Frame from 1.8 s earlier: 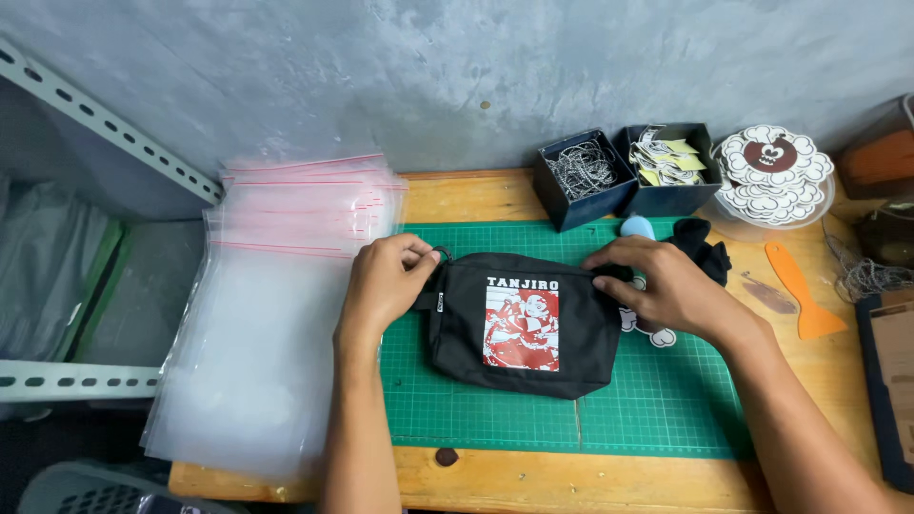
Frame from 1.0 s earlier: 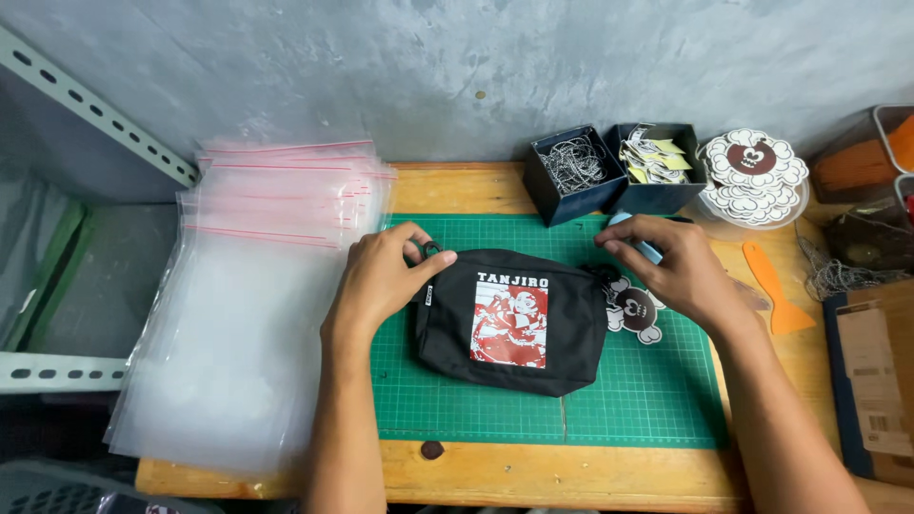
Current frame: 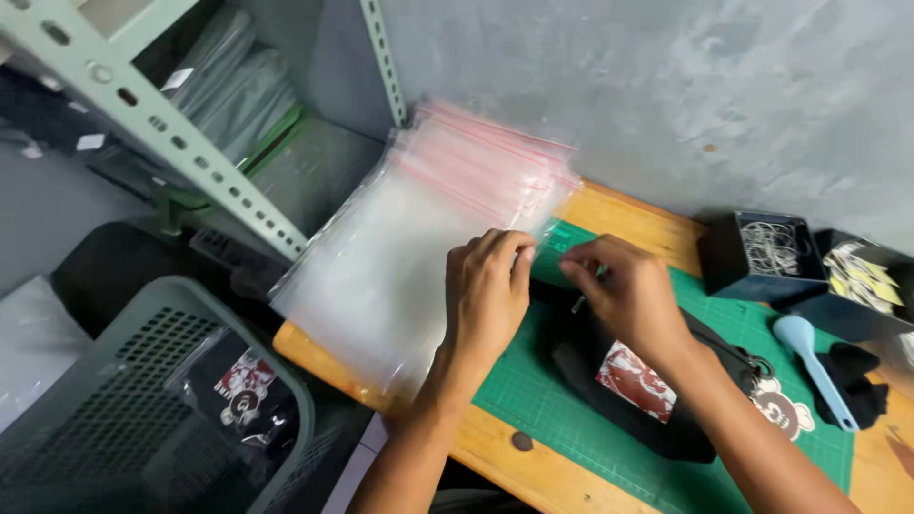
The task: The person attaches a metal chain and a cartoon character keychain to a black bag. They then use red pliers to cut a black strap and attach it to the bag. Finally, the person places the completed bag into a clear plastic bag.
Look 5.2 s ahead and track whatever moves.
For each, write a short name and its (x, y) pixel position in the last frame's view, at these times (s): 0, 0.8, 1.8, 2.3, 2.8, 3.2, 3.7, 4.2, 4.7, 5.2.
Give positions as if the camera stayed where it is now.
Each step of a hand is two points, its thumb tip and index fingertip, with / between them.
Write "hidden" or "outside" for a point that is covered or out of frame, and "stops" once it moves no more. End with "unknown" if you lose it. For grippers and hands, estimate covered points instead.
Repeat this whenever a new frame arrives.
black Tanjiro pouch with cartoon tag: (646, 377) (646, 377) (646, 377) (646, 377) (646, 377) (646, 377) (646, 377) (662, 383) (697, 382) (672, 386)
clear plastic zip bag: hidden (444, 230) (473, 235) (578, 248) (604, 232) (614, 231) (618, 221) (616, 206) (613, 198) (640, 202)
left hand: (531, 251)/(534, 245) (502, 289)/(496, 270) (521, 280)/(516, 256) (684, 271)/(670, 256) (653, 278)/(645, 271) (651, 271)/(667, 249) (627, 235)/(649, 213) (624, 250)/(647, 202) (643, 269)/(655, 215) (668, 270)/(672, 220)
right hand: (563, 270)/(564, 261) (538, 209)/(541, 207) (607, 227)/(605, 213) (647, 268)/(633, 281) (621, 288)/(625, 314) (665, 293)/(665, 276) (668, 283)/(673, 301) (649, 335)/(667, 297) (683, 337)/(677, 325) (677, 327)/(655, 303)

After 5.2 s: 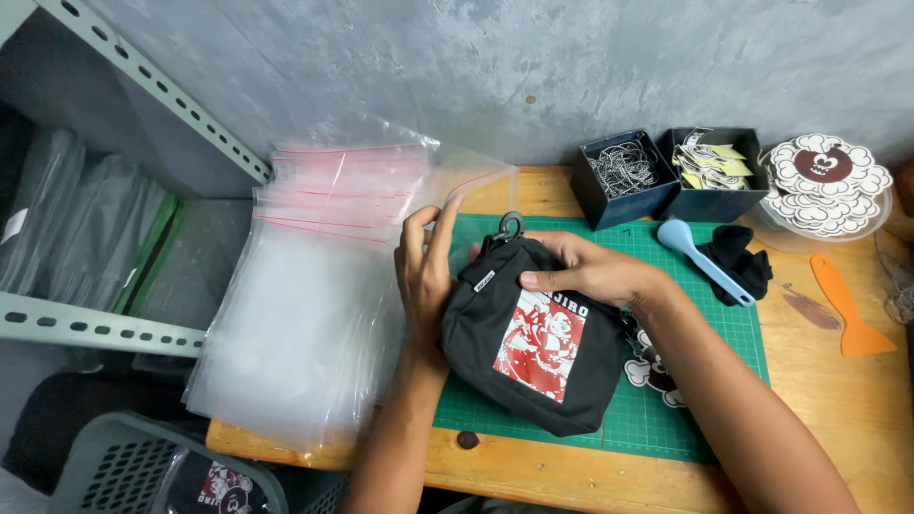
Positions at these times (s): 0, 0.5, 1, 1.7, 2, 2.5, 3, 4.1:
black Tanjiro pouch with cartoon tag: (534, 337) (566, 315) (565, 317) (544, 316) (534, 312) (528, 315) (538, 322) (491, 277)
clear plastic zip bag: (421, 193) (448, 182) (450, 198) (441, 212) (451, 207) (457, 216) (458, 224) (457, 251)
left hand: (480, 238)/(457, 194) (464, 251)/(499, 222) (464, 302)/(481, 281) (459, 325)/(464, 325) (449, 318)/(423, 317) (531, 368)/(426, 281) (561, 422)/(444, 300) (540, 372)/(477, 321)
right hand: (516, 282)/(496, 268) (533, 271)/(538, 268) (526, 272)/(520, 232) (521, 256)/(522, 240) (530, 253)/(535, 239) (520, 252)/(524, 226) (587, 357)/(554, 222) (598, 337)/(580, 235)

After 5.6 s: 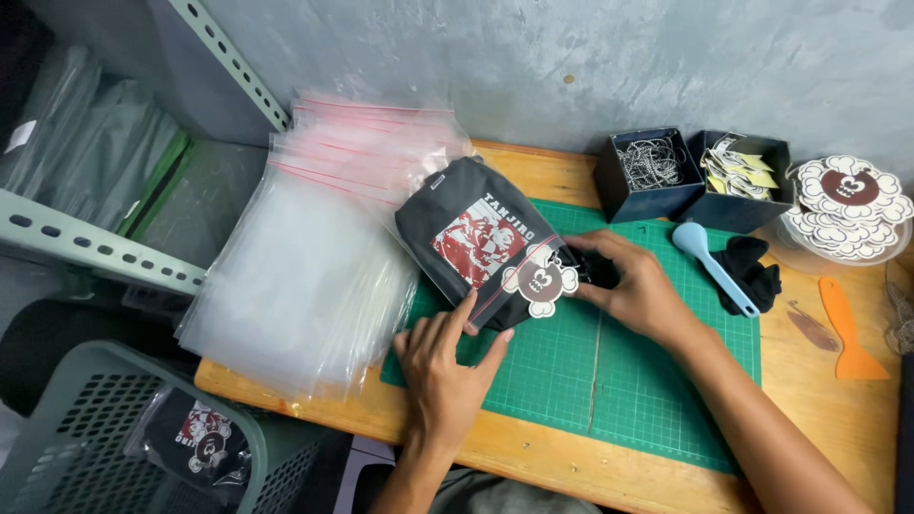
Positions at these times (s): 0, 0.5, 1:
clear plastic zip bag: (457, 217) (473, 228) (478, 236)
left hand: (505, 329)/(478, 297) (495, 329)/(498, 323) (498, 337)/(503, 331)
right hand: (562, 290)/(561, 241) (564, 278)/(584, 251) (580, 269)/(588, 249)

